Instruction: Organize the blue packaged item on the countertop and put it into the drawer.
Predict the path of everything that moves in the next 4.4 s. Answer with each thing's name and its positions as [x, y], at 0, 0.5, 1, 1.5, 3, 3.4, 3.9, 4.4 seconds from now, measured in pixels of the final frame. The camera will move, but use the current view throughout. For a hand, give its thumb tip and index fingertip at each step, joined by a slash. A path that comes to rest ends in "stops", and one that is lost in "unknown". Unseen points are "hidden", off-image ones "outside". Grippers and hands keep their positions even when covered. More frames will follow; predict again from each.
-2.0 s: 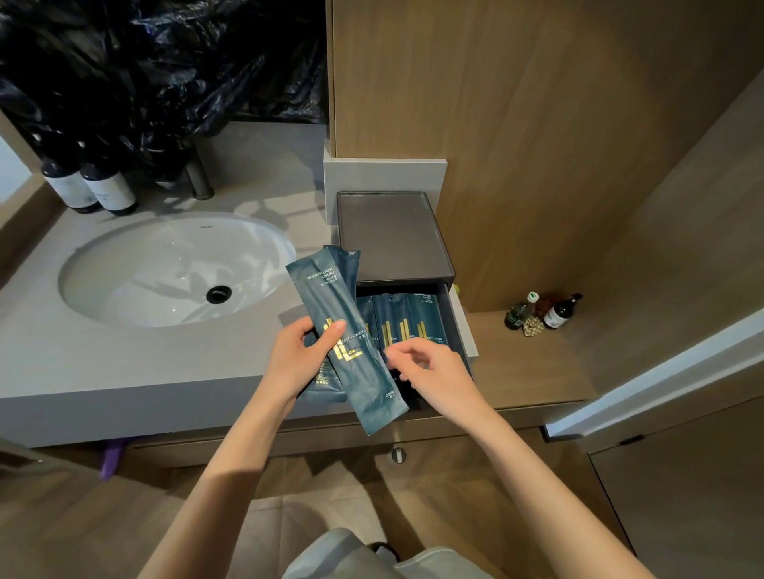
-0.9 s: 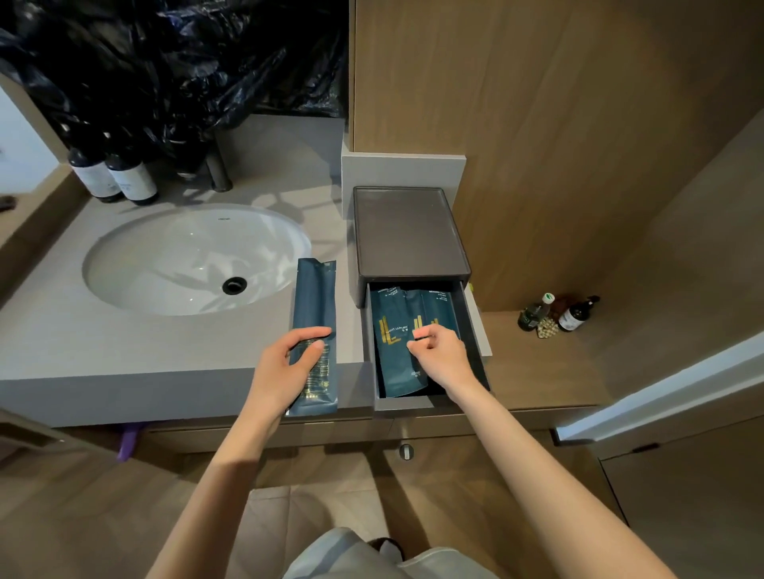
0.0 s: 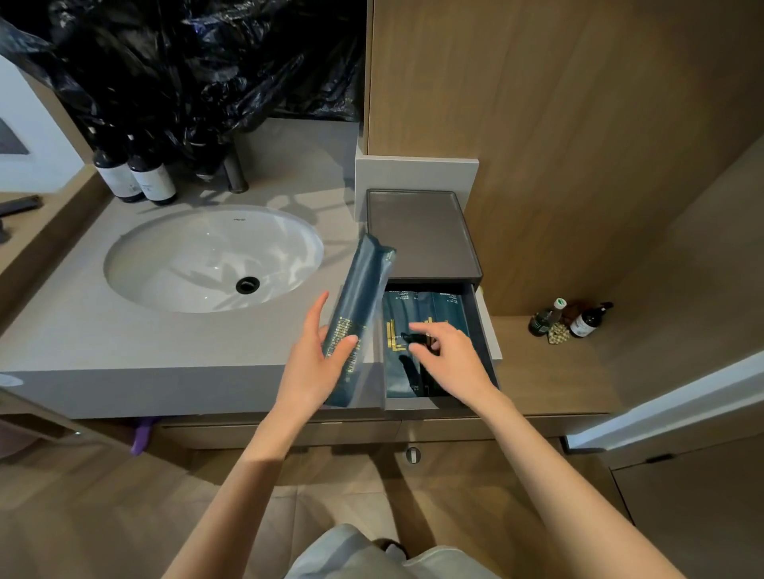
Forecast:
long blue packet with gold logo: [357, 320] [387, 334] [420, 325] [446, 366] [420, 339] [420, 337] [425, 345] [425, 345]
left hand: [356, 335]/[332, 287] [332, 350]/[380, 319] [369, 315]/[314, 294] [407, 379]/[411, 357] [392, 372]/[382, 331] [391, 373]/[383, 334] [386, 367]/[381, 338] [187, 395]/[191, 372]
right hand: [411, 342]/[409, 320] [450, 322]/[446, 326] [474, 344]/[471, 335] [487, 303]/[485, 295] [437, 346]/[436, 326] [413, 389]/[407, 323] [422, 355]/[415, 316] [325, 352]/[310, 338]

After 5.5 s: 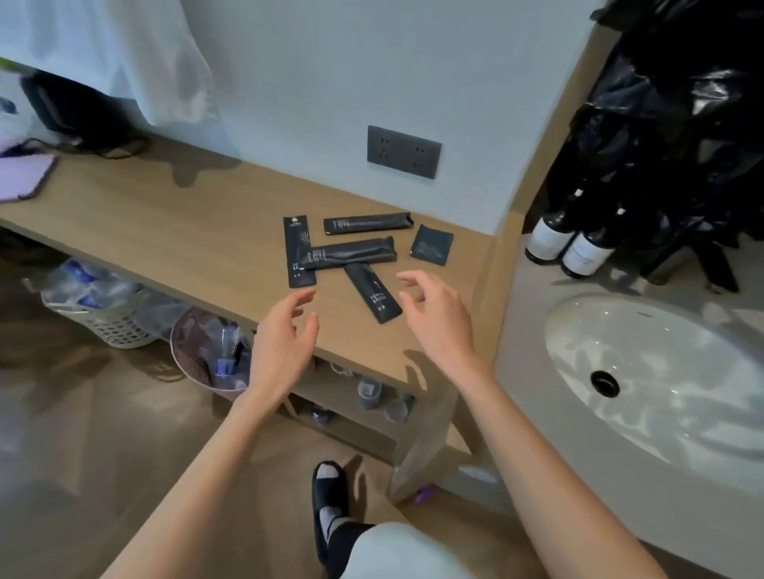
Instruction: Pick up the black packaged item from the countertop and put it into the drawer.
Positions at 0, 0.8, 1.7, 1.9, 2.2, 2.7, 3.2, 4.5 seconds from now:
black toothbrush packet: [349, 253] [351, 250] [290, 204] [276, 197] [263, 201] [234, 204] [238, 206] outside
black toothbrush packet: [372, 290] [362, 273] [323, 227] [299, 218] [280, 217] [247, 224] [249, 225] outside
left hand: [315, 310]/[314, 284] [337, 264]/[335, 241] [292, 218]/[300, 205] [281, 208]/[290, 205] [275, 206]/[275, 213] [243, 212]/[240, 220] [247, 214]/[241, 222] outside
right hand: [404, 288]/[399, 271] [361, 289]/[381, 272] [322, 236]/[325, 232] [297, 231]/[300, 225] [283, 227]/[287, 225] [290, 266]/[317, 251] [304, 260]/[314, 260] outside

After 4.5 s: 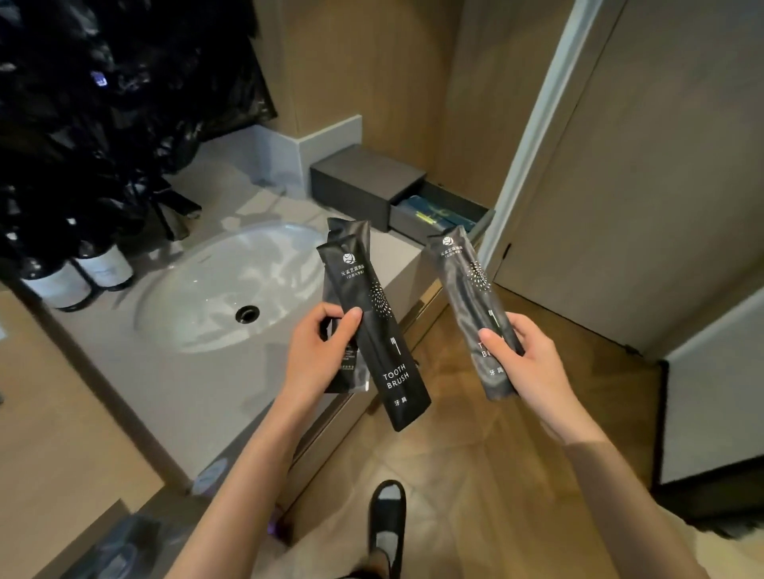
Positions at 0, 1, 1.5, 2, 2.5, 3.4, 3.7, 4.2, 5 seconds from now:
black toothbrush packet: [338, 306] [414, 197] [424, 203] [415, 204] [408, 209] [416, 195] [410, 192] [410, 200] [417, 201]
black toothbrush packet: [374, 332] [491, 143] [501, 150] [490, 151] [482, 156] [492, 142] [498, 141] [490, 172] [478, 167]
black toothbrush packet: [475, 313] [488, 172] [479, 170] [470, 180] [469, 180] [504, 135] stops
left hand: [359, 309]/[353, 324] [418, 196]/[423, 202] [427, 202]/[434, 209] [420, 201]/[424, 211] [414, 207]/[417, 216] [423, 193]/[427, 201] [419, 196]/[420, 191] [418, 206]/[421, 199] [423, 207]/[427, 199]
right hand: [482, 330]/[480, 317] [472, 195]/[470, 201] [452, 199]/[452, 203] [436, 214]/[434, 217] [444, 231]/[420, 213] [443, 196]/[437, 200] [455, 187]/[455, 193] [456, 203]/[456, 208] [437, 218]/[416, 200]

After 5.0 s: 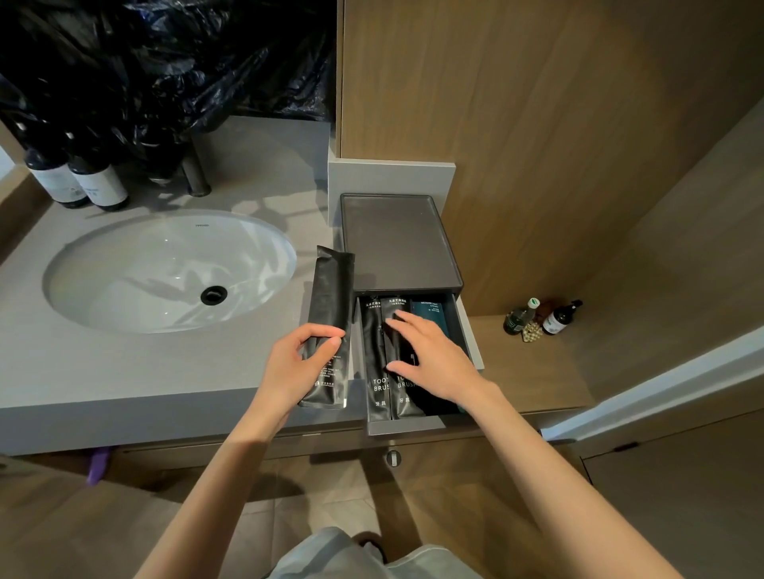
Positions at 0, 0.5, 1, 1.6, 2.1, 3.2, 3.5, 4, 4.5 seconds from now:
black toothbrush packet: [330, 325] [324, 329] [358, 330] [425, 310] [412, 335] [435, 361] [428, 355] stops
left hand: [338, 338]/[346, 332] [335, 341]/[343, 335] [353, 339]/[348, 324] [426, 371]/[412, 296] [411, 344]/[415, 327] [410, 374]/[405, 320] [412, 375]/[406, 319] [411, 376]/[406, 319] [409, 386]/[407, 320]
right hand: [388, 359]/[390, 315] [386, 345]/[388, 309] [408, 305]/[409, 288] [443, 293]/[443, 293] [440, 304]/[441, 292] [457, 339]/[448, 322] [452, 338]/[442, 312] [414, 353]/[415, 319] [419, 356]/[418, 320]

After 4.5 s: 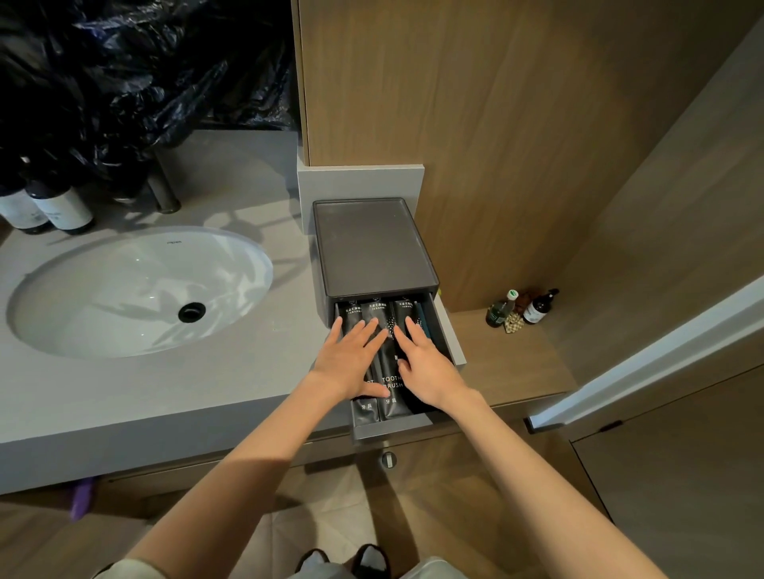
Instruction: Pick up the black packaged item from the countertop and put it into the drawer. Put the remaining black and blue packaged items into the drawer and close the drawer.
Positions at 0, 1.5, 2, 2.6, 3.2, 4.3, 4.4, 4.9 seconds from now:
left hand: [392, 387]/[387, 322] [36, 452]/[33, 414] outside outside outside outside outside outside
right hand: [400, 356]/[398, 321] [181, 394]/[160, 369] outside outside outside outside outside outside

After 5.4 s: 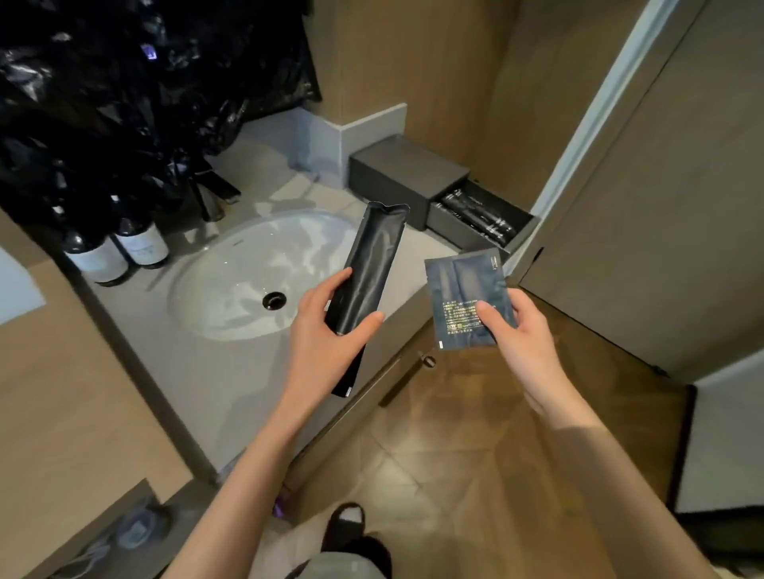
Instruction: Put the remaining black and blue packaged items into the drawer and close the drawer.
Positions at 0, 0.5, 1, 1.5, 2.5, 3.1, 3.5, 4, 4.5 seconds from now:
slim black packet: [364, 293] [417, 217] [413, 183] [405, 173] [418, 172] stops
small square blue sachet: [469, 298] [508, 215] [464, 170] [431, 164] [443, 157] stops
left hand: [382, 312]/[352, 268] [435, 219]/[408, 196] [428, 185]/[402, 166] [423, 182]/[394, 170] [468, 221]/[425, 220] [462, 227]/[425, 224] [476, 219]/[428, 222] [477, 224]/[457, 208] [479, 224]/[459, 215]
right hand: [480, 301]/[476, 293] [519, 215]/[513, 212] [472, 175]/[469, 166] [448, 173]/[440, 155] [480, 224]/[462, 202] [477, 217]/[462, 202] [482, 214]/[467, 198] [480, 223]/[472, 191] [478, 217]/[464, 201]

